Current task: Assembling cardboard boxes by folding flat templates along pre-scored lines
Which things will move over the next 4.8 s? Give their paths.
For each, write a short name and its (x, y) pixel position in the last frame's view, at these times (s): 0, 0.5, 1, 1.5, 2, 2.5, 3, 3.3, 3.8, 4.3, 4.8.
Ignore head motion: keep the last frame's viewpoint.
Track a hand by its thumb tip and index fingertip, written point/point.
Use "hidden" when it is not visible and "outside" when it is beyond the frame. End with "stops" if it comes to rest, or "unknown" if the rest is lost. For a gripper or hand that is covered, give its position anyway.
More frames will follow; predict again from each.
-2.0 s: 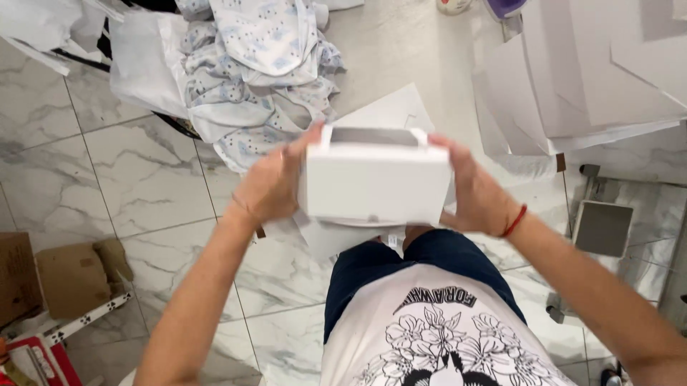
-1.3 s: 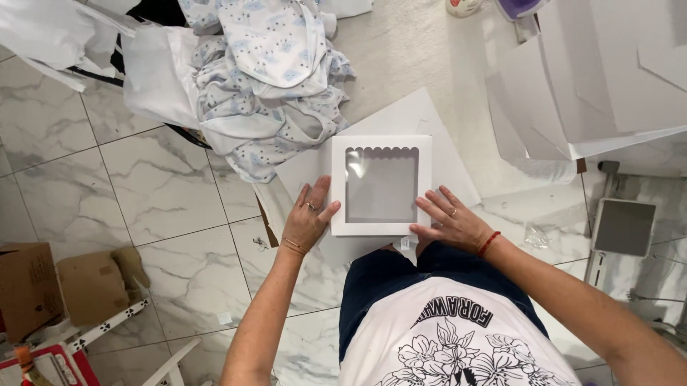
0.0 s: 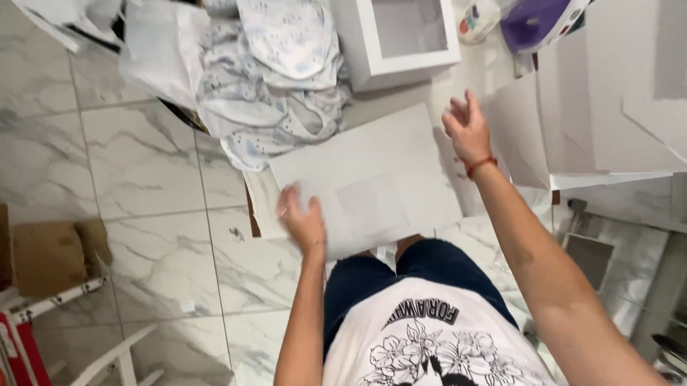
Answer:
white foldable box template with scalloped window: (367, 182) (369, 190) (384, 202) (347, 159) (350, 151) (356, 160) (356, 139) (359, 138) (355, 133) (357, 133) (364, 139)
left hand: (315, 200)/(296, 186) (319, 240)/(305, 238) (284, 223)/(280, 193) (308, 216)/(268, 211) (378, 207)/(344, 189) (326, 267)/(303, 267) (356, 242)/(340, 225) (371, 239)/(370, 220) (351, 208)/(350, 210) (361, 207)/(350, 209) (472, 179)/(453, 123)
right hand: (443, 115)/(465, 92) (444, 196)/(455, 178) (496, 174)/(475, 156) (423, 178)/(438, 165) (376, 196)/(373, 182) (445, 232)/(455, 235) (420, 206)/(420, 190) (418, 229)/(406, 205) (406, 185)/(399, 183) (402, 168)/(413, 157) (431, 227)/(437, 217)

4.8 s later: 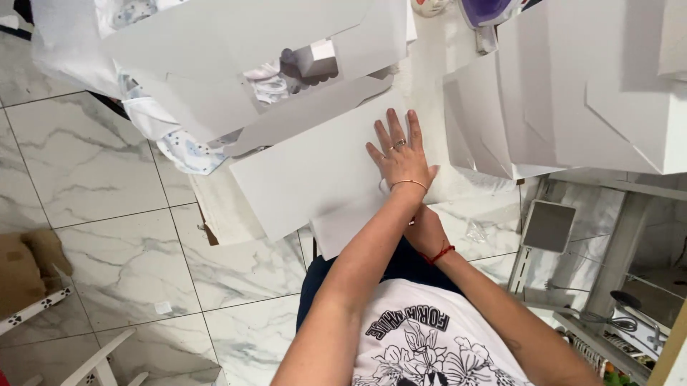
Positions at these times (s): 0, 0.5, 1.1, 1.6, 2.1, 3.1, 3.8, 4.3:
white foldable box template with scalloped window: (317, 134) (301, 136) (305, 137) (310, 132) (298, 145) (315, 132) (316, 121) (321, 117)
left hand: (433, 170)/(410, 113) (369, 168)/(367, 141) (366, 176)/(363, 162) (372, 176)/(369, 158) (247, 220)/(261, 185) (321, 192)/(319, 185) (318, 196)/(316, 191) (309, 203)/(281, 161)
right hand: (397, 219)/(403, 208) (399, 210)/(397, 202) (394, 204)/(396, 201) (385, 187)/(386, 192) (320, 223)/(339, 222) (313, 235)/(305, 222) (301, 225)/(317, 212) (389, 164)/(393, 143)

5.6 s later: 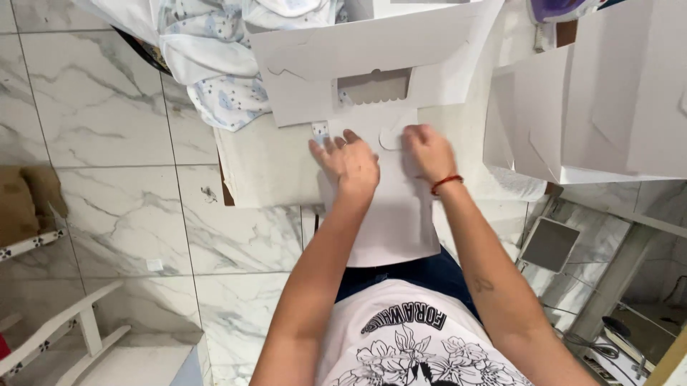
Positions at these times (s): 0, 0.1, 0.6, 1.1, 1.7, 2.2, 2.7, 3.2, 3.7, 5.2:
white foldable box template with scalloped window: (376, 134) (381, 130) (375, 140) (378, 144) (383, 163) (385, 164) (392, 162) (385, 185) (391, 143) (342, 146)
left hand: (376, 158)/(343, 133) (384, 163)/(369, 127) (413, 192)/(407, 199) (414, 188)/(413, 189) (420, 187)/(421, 187) (422, 189)/(401, 191) (431, 185)/(415, 188) (429, 193)/(417, 197) (322, 213)/(330, 204) (246, 174)/(265, 160)
right hand: (405, 134)/(407, 127) (436, 123)/(431, 122) (425, 122)/(423, 123) (426, 127)/(425, 122) (428, 177)/(437, 163) (436, 200)/(449, 204) (440, 198)/(444, 186) (437, 199)/(445, 191) (337, 142)/(338, 148) (403, 109)/(421, 61)

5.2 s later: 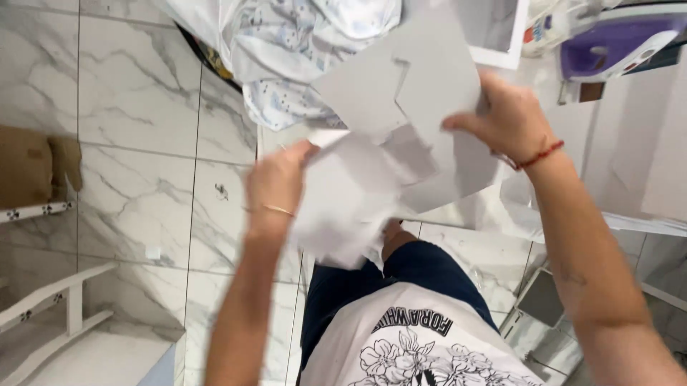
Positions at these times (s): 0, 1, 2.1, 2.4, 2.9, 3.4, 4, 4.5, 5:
white foldable box template with scalloped window: (386, 150) (371, 127) (416, 138) (413, 155) (407, 155) (405, 158) (364, 169) (349, 167) (388, 145)
left hand: (296, 161)/(314, 152) (482, 183)/(469, 186) (400, 229)/(399, 230) (408, 247)/(423, 234) (401, 247)/(425, 234) (452, 209)/(428, 149) (437, 187)/(416, 148) (373, 186)/(362, 166) (413, 191)/(408, 179)
right hand: (447, 126)/(468, 88) (392, 221)/(379, 231) (468, 184)/(487, 183) (453, 187)/(476, 173) (421, 183)/(443, 165) (435, 180)/(438, 162) (383, 202)/(410, 163) (372, 205)/(391, 173) (391, 204)/(418, 168)

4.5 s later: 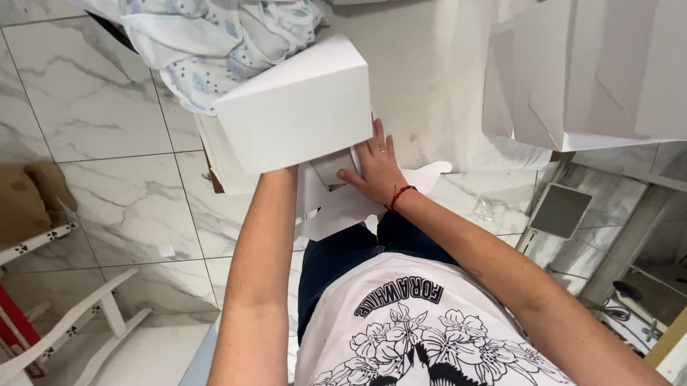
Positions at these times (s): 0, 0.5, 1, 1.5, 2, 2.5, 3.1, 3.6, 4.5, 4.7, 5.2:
white foldable box template with scalloped window: (306, 134) (337, 103) (354, 115) (342, 103) (346, 98) (352, 108) (357, 104) (364, 108) (390, 93) (396, 88) (404, 92)
left hand: (339, 148)/(323, 128) (376, 149)/(366, 137) (324, 174)/(325, 172) (321, 204)/(276, 173) (363, 190)/(310, 149) (315, 208)/(273, 184) (372, 189)/(352, 150) (324, 156)/(310, 146) (305, 108)/(286, 78) (306, 179)/(281, 188) (358, 191)/(355, 169)
right hand: (338, 173)/(353, 131) (355, 168)/(376, 121) (345, 149)/(355, 108) (329, 173)/(327, 126) (316, 169)/(323, 133) (338, 167)/(345, 127) (362, 128)/(367, 119) (414, 126)/(416, 110) (427, 96)/(435, 86) (456, 138)/(474, 136) (414, 171)/(416, 153)

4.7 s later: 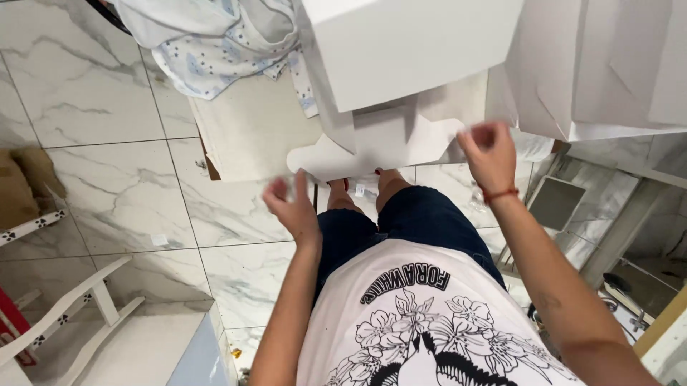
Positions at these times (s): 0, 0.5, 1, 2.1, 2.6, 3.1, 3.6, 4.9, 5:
white foldable box template with scalloped window: (397, 80) (405, 84) (393, 86) (382, 71) (384, 67) (398, 68) (390, 54) (392, 57) (396, 56)
left hand: (305, 172)/(278, 181) (356, 185)/(354, 162) (344, 162)/(343, 154) (441, 107)/(410, 112) (424, 114)/(411, 123) (359, 134)/(374, 129) (323, 119)/(316, 127) (367, 120)/(366, 123) (365, 119)/(364, 125)
right hand: (456, 132)/(475, 130) (413, 165)/(416, 147) (417, 155)/(409, 141) (425, 169)/(429, 171) (438, 141)/(439, 143) (429, 142)/(435, 146) (339, 191)/(348, 187) (364, 175)/(372, 189) (362, 179)/(372, 194)

